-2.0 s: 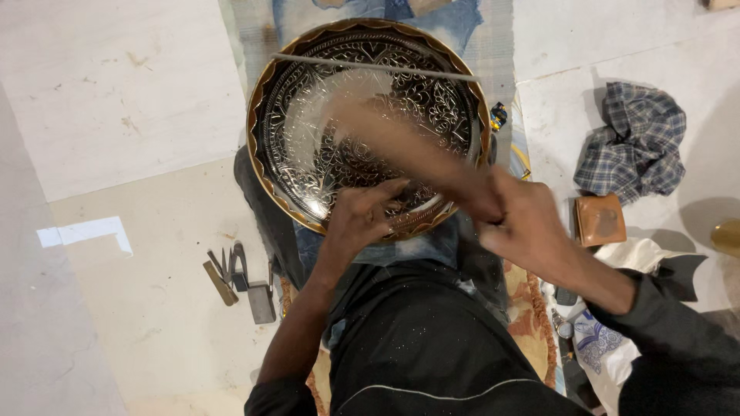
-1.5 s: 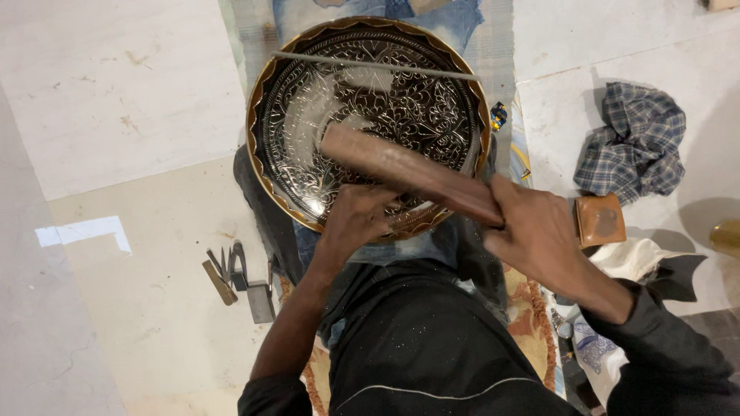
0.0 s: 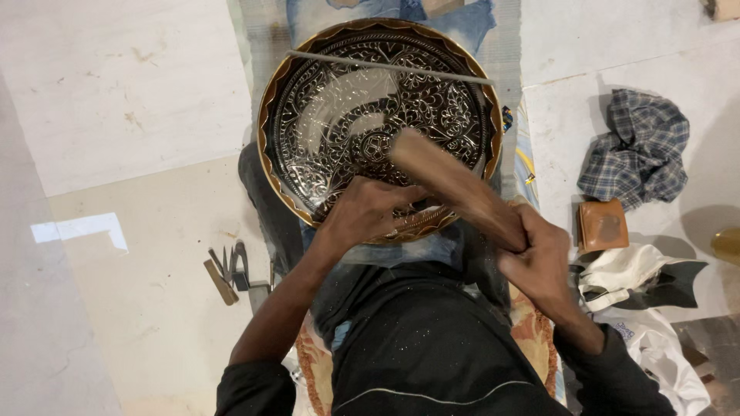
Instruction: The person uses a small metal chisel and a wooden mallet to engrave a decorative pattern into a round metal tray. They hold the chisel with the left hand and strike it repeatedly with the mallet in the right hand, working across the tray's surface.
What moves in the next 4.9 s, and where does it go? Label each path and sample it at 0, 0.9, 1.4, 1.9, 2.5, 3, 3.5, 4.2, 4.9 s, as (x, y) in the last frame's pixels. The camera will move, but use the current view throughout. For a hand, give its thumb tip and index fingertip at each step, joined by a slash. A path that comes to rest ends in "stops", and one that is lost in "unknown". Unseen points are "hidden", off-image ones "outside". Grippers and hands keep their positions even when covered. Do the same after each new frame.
wooden mallet: (460, 190) (469, 196) (480, 217) (527, 219) (486, 223) (507, 228) (543, 244) (482, 229) (534, 249)
small metal chisel: (414, 200) (406, 188) (419, 201) (421, 209) (420, 208) (421, 208) (421, 210) stops
left hand: (424, 216)/(427, 198) (414, 199)/(425, 180) (412, 212)/(430, 187) (398, 209)/(432, 199) (403, 216)/(433, 198) (405, 215)/(433, 200) (397, 216)/(431, 200) (390, 210)/(436, 203) (389, 211)/(436, 204)
right hand: (499, 251)/(507, 225) (482, 254)/(497, 232) (473, 259)/(490, 257) (493, 250)/(503, 243) (512, 263)/(519, 248) (496, 250)/(510, 256) (499, 254)/(501, 253) (497, 270)/(507, 250) (498, 251)/(509, 256)

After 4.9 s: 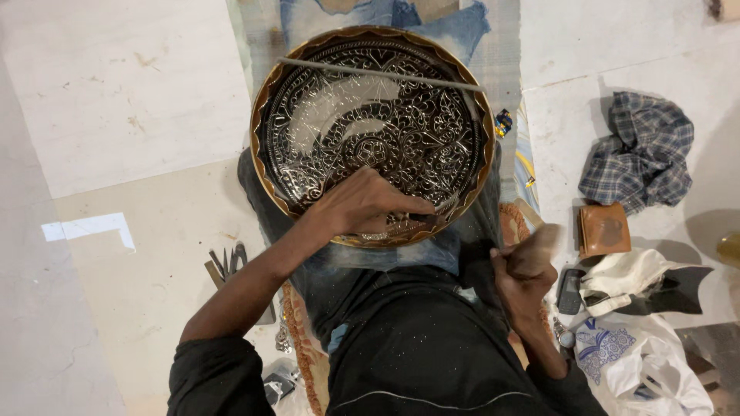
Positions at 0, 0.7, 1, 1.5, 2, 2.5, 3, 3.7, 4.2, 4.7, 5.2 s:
wooden mallet: (534, 252) (481, 243) (500, 251) (576, 286) (491, 241) (496, 239) (495, 223) (526, 221) (507, 210) (504, 222) (500, 216)
small metal chisel: (421, 217) (418, 220) (420, 221) (421, 224) (423, 224) (407, 203) (423, 206) (428, 201) (427, 202) (426, 195) (427, 201)
left hand: (388, 213)/(434, 207) (395, 213)/(433, 212) (393, 215)/(435, 213) (396, 214)/(439, 217) (394, 212)/(434, 214) (387, 210)/(413, 190) (407, 210)/(431, 197) (402, 196)/(437, 187) (398, 195)/(437, 191) (405, 190)/(437, 181) (397, 195)/(437, 188)
right hand: (499, 254)/(509, 259) (498, 271)/(508, 252) (497, 262)/(505, 263) (505, 259)/(518, 261) (499, 271)/(514, 262) (487, 257)/(499, 250) (484, 246)/(499, 240) (520, 241)/(530, 234) (525, 240)/(534, 238) (533, 257)/(544, 250) (492, 254)/(508, 244)

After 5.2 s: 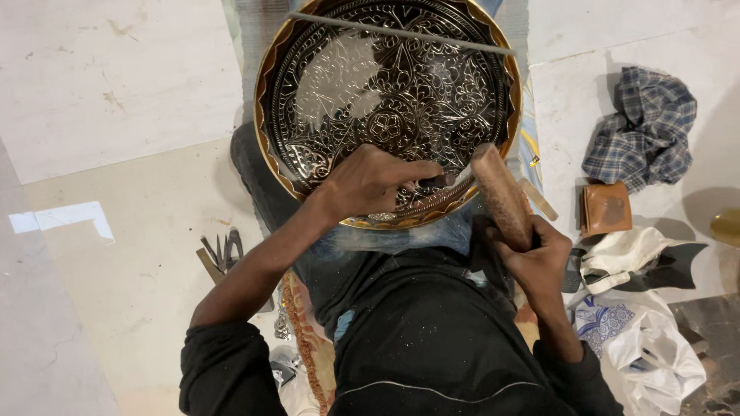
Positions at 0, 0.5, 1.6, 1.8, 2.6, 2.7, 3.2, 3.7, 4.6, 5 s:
wooden mallet: (503, 198) (563, 197) (502, 197) (594, 202) (585, 212) (554, 224) (537, 194) (566, 193) (504, 185) (623, 152)
small metal chisel: (431, 183) (431, 182) (431, 182) (435, 183) (431, 187) (433, 186) (246, 194) (217, 226) (428, 180) (424, 177)
left hand: (400, 177)/(442, 169) (403, 180)/(437, 171) (417, 193)/(440, 172) (419, 193)/(444, 174) (417, 200)/(442, 174) (414, 201)/(440, 177) (275, 193)/(249, 177) (245, 223)/(222, 217) (407, 176)/(438, 164) (394, 177)/(429, 163)
right hand: (494, 236)/(510, 225) (525, 222)/(533, 216) (522, 223)/(536, 218) (523, 213)/(534, 233) (528, 211)/(540, 210) (511, 228)/(525, 215) (486, 234)/(492, 234) (496, 232)/(502, 230) (501, 231)/(514, 217) (540, 213)/(544, 202)

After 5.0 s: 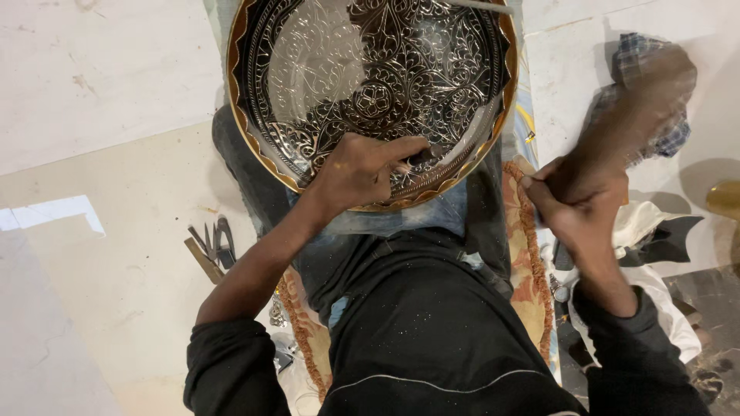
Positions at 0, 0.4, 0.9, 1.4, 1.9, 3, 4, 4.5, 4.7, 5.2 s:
wooden mallet: (622, 125) (565, 145) (511, 160) (499, 176) (551, 189) (508, 178) (502, 188) (574, 202) (528, 193) (556, 203)
small metal chisel: (416, 157) (420, 157) (422, 160) (422, 163) (426, 166) (435, 169) stops
left hand: (385, 159)/(422, 142) (385, 158)/(425, 144) (387, 157)/(430, 144) (394, 160)/(432, 147) (405, 171)/(435, 155) (390, 166)/(443, 160) (397, 171)/(447, 157) stops
right hand: (536, 192)/(541, 180) (544, 198)/(559, 185) (530, 203)/(536, 183) (527, 209)/(535, 203) (521, 215)/(530, 204) (495, 218)/(505, 206) (519, 198)/(530, 201) (514, 207)/(531, 205) (514, 211)/(527, 209) (515, 220)/(525, 205)

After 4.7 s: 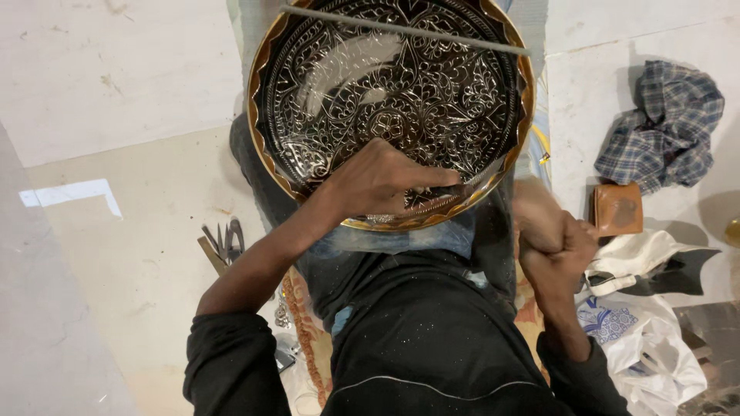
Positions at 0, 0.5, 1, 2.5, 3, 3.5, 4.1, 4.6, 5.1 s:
wooden mallet: (538, 215) (566, 227) (509, 205) (583, 181) (526, 155) (613, 168) (525, 181) (605, 200) (523, 194)
left hand: (412, 183)/(461, 175) (409, 181)/(458, 173) (416, 178)/(455, 175) (418, 178)/(458, 165) (424, 181)/(453, 161) (414, 174)/(452, 157) (415, 176)/(457, 157) (417, 175)/(466, 164) (412, 176)/(457, 171)
right hand: (522, 231)/(535, 231) (523, 241)/(534, 227) (520, 243)/(532, 233) (520, 213)/(532, 214) (519, 216)/(529, 199) (550, 200)/(565, 194) (548, 216)/(565, 210) (549, 231)/(555, 217) (537, 230)/(541, 219)

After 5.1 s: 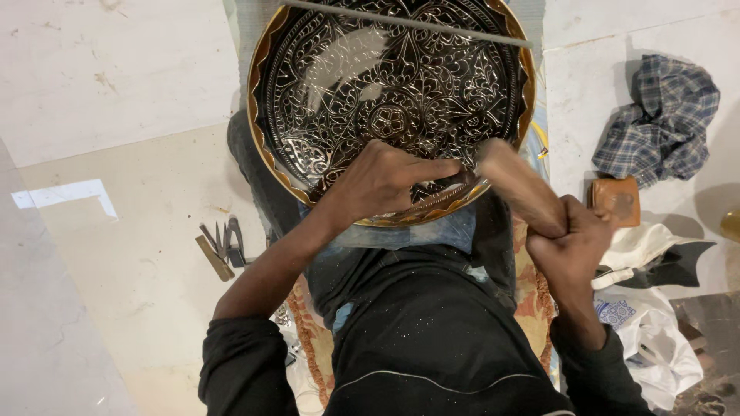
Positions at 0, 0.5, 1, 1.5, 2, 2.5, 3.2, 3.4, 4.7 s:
wooden mallet: (523, 188) (582, 215) (515, 203) (552, 203) (519, 180) (551, 193) (538, 181) (517, 181) (503, 181)
small metal chisel: (446, 181) (450, 183) (453, 185) (431, 160) (460, 170) (461, 167) (461, 169) (459, 171) (449, 172)
left hand: (412, 172)/(457, 166) (436, 188)/(459, 173) (437, 180)/(468, 178) (420, 162)/(450, 134) (419, 159)/(479, 156) (415, 162)/(473, 155) (414, 160)/(476, 158) (412, 162)/(474, 158) (409, 164)/(469, 159)
right hand: (537, 224)/(540, 214) (524, 219)/(537, 235) (521, 232)/(535, 232) (484, 239)/(494, 241) (491, 239)/(510, 237) (519, 238)/(534, 231) (517, 233)/(531, 226) (506, 233)/(528, 232) (503, 239)/(519, 227)

